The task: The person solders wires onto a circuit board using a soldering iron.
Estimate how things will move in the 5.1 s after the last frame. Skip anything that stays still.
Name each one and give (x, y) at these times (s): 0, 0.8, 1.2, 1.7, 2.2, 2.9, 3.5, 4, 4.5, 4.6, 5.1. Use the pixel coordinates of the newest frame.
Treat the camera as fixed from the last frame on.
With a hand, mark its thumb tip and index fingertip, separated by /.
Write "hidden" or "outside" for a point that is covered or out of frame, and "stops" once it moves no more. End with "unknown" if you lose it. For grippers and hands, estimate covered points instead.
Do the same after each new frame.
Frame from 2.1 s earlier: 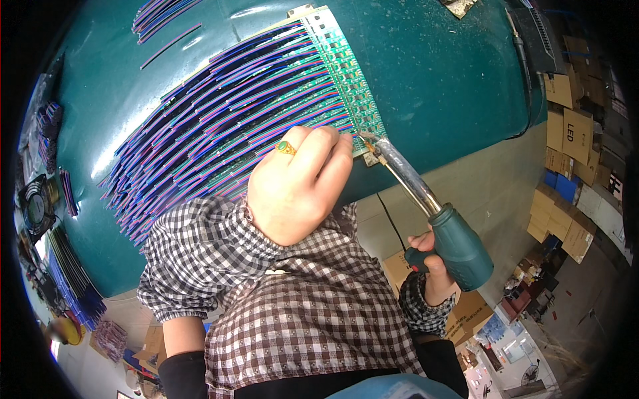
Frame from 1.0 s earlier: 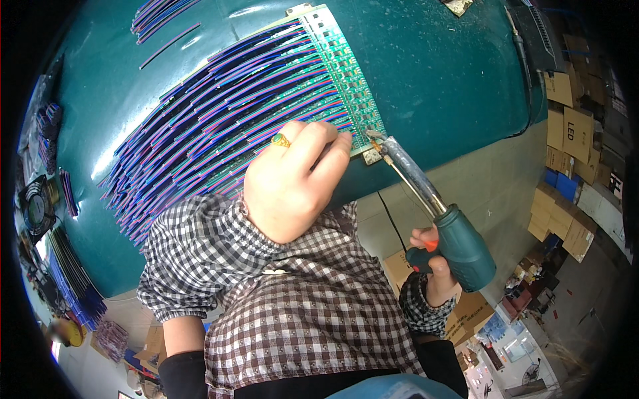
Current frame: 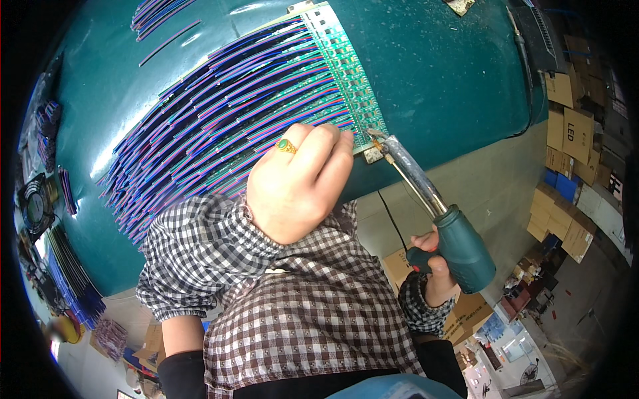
green soldering gun: (455, 225) (450, 227) (449, 225) (453, 228) (464, 214) (480, 136) (474, 156) (489, 186) (487, 216) (483, 221) (470, 229)
blue and red wire: (169, 41) (169, 41) (169, 41) (169, 41) (169, 41) (169, 41) (177, 37) (238, 67) (339, 133) (339, 133) (343, 137)
left hand: (333, 163)/(345, 135) (332, 162)/(346, 136) (331, 162)/(346, 136) (331, 162)/(345, 137) (329, 166)/(345, 136) (245, 229)/(272, 198) (179, 36)/(172, 33) (295, 171)/(321, 142) (326, 162)/(344, 137) (328, 163)/(344, 137) (328, 168)/(344, 140)
right hand: (429, 264)/(433, 224) (427, 264)/(429, 227) (426, 264)/(431, 224) (426, 265)/(433, 224) (455, 250)/(436, 210) (490, 159)/(454, 137) (482, 179)/(451, 158) (497, 213)/(467, 187) (483, 252)/(463, 212) (476, 257)/(462, 214) (454, 268)/(447, 222)

